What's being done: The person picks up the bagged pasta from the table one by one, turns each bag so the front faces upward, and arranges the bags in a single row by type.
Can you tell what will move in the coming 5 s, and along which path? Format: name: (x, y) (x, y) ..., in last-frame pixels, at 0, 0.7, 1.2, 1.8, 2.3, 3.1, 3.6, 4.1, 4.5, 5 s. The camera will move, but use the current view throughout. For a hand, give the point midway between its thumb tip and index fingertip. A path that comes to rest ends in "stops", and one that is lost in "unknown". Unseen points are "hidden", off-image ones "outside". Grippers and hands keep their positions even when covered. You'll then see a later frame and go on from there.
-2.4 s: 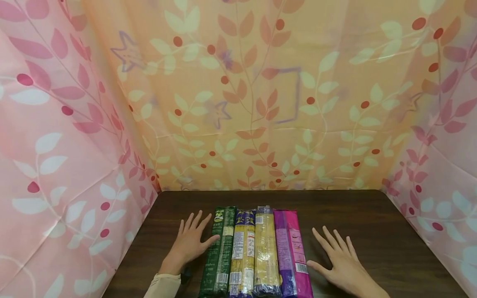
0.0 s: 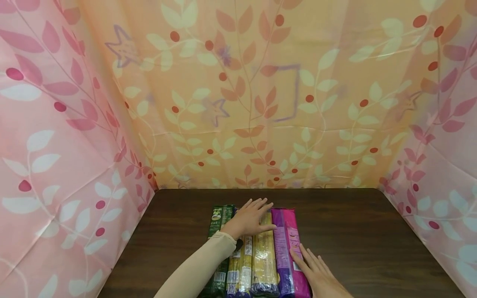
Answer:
pink and purple spaghetti bag: (289, 251) (289, 251) (289, 251) (289, 251) (291, 250) (292, 249) (295, 243) (293, 243) (292, 242) (290, 239)
left hand: (274, 217) (283, 218) (283, 219) (284, 220) (284, 222) (285, 217) (288, 206) (287, 206) (283, 204) (278, 199)
right hand: (291, 276) (290, 278) (290, 277) (299, 274) (297, 276) (298, 275) (301, 270) (297, 270) (300, 267) (302, 270)

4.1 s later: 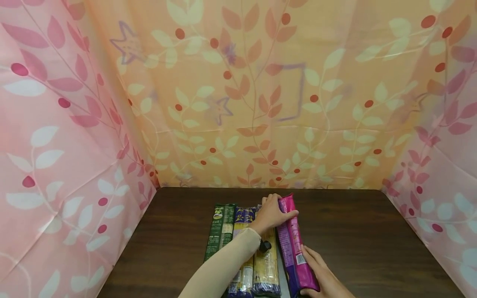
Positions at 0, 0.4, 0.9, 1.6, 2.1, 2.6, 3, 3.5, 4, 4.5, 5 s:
pink and purple spaghetti bag: (296, 243) (295, 242) (292, 239) (293, 233) (291, 231) (289, 234) (293, 235) (300, 234) (305, 234) (310, 234) (313, 234)
left hand: (289, 206) (285, 204) (281, 199) (279, 194) (277, 192) (278, 192) (278, 196) (287, 197) (292, 199) (296, 203) (299, 203)
right hand: (299, 270) (302, 267) (304, 271) (305, 264) (306, 261) (302, 262) (308, 261) (312, 262) (316, 260) (320, 258) (322, 257)

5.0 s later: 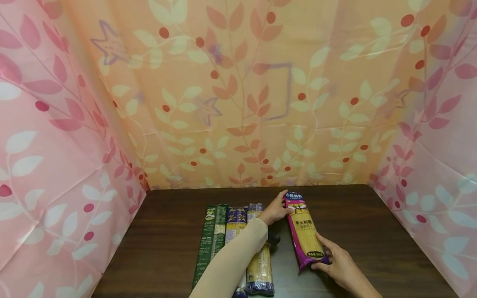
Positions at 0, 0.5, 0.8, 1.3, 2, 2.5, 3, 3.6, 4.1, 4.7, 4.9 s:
clear spaghetti bag with navy label: (259, 252) (259, 252) (259, 252) (259, 252) (259, 252) (259, 252) (259, 248) (259, 249) (259, 247) (261, 242) (261, 241)
left hand: (290, 201) (289, 202) (287, 206) (277, 205) (263, 214) (263, 215) (263, 216) (263, 216) (265, 211) (265, 204) (262, 201)
right hand: (314, 253) (314, 253) (312, 254) (301, 255) (272, 270) (268, 274) (266, 278) (264, 279) (265, 275) (265, 266) (265, 263)

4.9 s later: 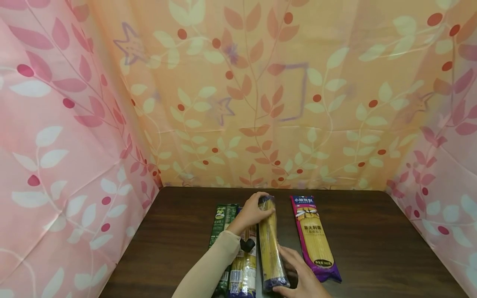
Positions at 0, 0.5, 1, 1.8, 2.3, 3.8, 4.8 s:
clear spaghetti bag with navy label: (270, 243) (271, 240) (274, 238) (272, 240) (273, 242) (284, 235) (286, 235)
right hand: (274, 266) (278, 261) (280, 262) (278, 264) (277, 267) (285, 257) (288, 259)

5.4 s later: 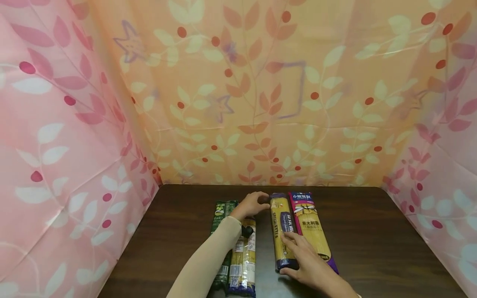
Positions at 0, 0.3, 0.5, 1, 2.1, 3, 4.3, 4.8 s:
yellow spaghetti bag with blue ends: (244, 248) (244, 248) (244, 248) (244, 248) (243, 248) (245, 250) (254, 234) (252, 230)
left hand: (268, 202) (256, 206) (253, 210) (252, 215) (252, 216) (253, 214) (251, 195) (248, 191)
right hand: (278, 256) (262, 265) (254, 270) (250, 277) (247, 275) (246, 274) (260, 259) (260, 256)

